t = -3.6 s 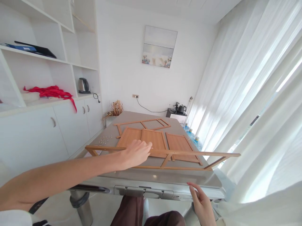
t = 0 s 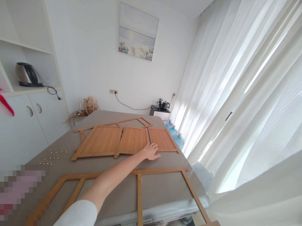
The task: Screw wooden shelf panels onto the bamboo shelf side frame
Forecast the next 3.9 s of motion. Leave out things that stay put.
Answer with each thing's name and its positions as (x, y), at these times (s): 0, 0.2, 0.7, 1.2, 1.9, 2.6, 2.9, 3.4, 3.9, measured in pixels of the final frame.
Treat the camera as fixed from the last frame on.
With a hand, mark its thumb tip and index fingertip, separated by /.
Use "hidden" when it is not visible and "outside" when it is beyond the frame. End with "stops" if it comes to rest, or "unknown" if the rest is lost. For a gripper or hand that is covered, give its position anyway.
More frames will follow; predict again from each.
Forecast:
bamboo side frame: hidden hidden (138, 201) (132, 195) (131, 193) (133, 184) (127, 183) (126, 185) (130, 172)
left hand: (160, 156)/(159, 149) (148, 158)/(148, 147) (139, 161)/(140, 154) outside/(123, 217) outside/(119, 221) (113, 222)/(120, 211) (108, 221)/(116, 213) (106, 224)/(110, 216) (117, 173)/(121, 167)

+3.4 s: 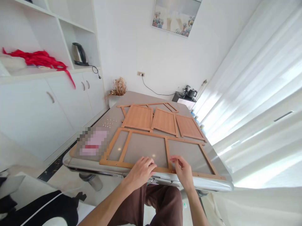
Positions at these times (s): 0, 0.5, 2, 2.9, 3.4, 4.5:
bamboo side frame: (167, 153) (178, 144) (182, 141) (187, 138) (186, 138) (180, 140)
wooden shelf panel: (164, 122) (164, 122) (164, 122) (165, 119) (165, 117) (177, 125)
left hand: (155, 172)/(156, 169) (170, 143)/(171, 140) (179, 118)/(169, 123) unknown
right hand: (175, 158)/(171, 157) (206, 145)/(200, 141) (193, 125)/(191, 128) (193, 127)/(191, 128) (193, 126)/(191, 127) (195, 120)/(193, 119)

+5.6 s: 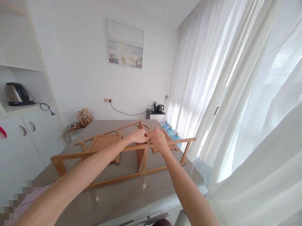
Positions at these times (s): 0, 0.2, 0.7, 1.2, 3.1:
right hand: (156, 135)/(154, 133) (157, 134)/(154, 133) (155, 132)/(153, 137) (154, 133)/(152, 139) (142, 132)/(149, 137)

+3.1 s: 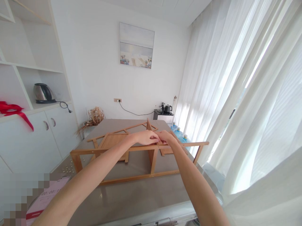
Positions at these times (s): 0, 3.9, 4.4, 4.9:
bamboo side frame: (154, 161) (158, 168) (158, 165) (157, 164)
wooden shelf panel: (151, 146) hidden hidden (153, 138)
left hand: (159, 141)/(160, 144) (158, 155)/(163, 156) (158, 153)/(162, 153) (156, 150)/(161, 150)

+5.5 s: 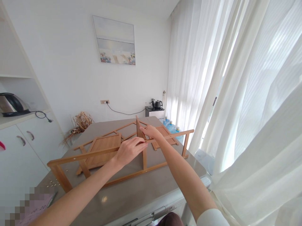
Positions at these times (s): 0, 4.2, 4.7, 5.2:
left hand: (144, 145)/(146, 145) (144, 140)/(142, 138) (144, 141)/(147, 138) (145, 141)/(147, 139)

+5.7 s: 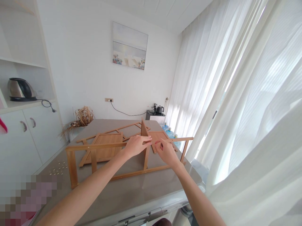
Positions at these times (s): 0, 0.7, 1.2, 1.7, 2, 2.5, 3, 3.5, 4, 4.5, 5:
right hand: (157, 145)/(156, 145) (153, 144)/(152, 144) (152, 143)/(152, 145) (153, 144)/(152, 144) (161, 146)/(159, 143) (157, 148)/(157, 144) (158, 146)/(157, 148) (155, 147)/(152, 147) (155, 146)/(152, 146) (152, 146)/(151, 148) (152, 148)/(149, 148)

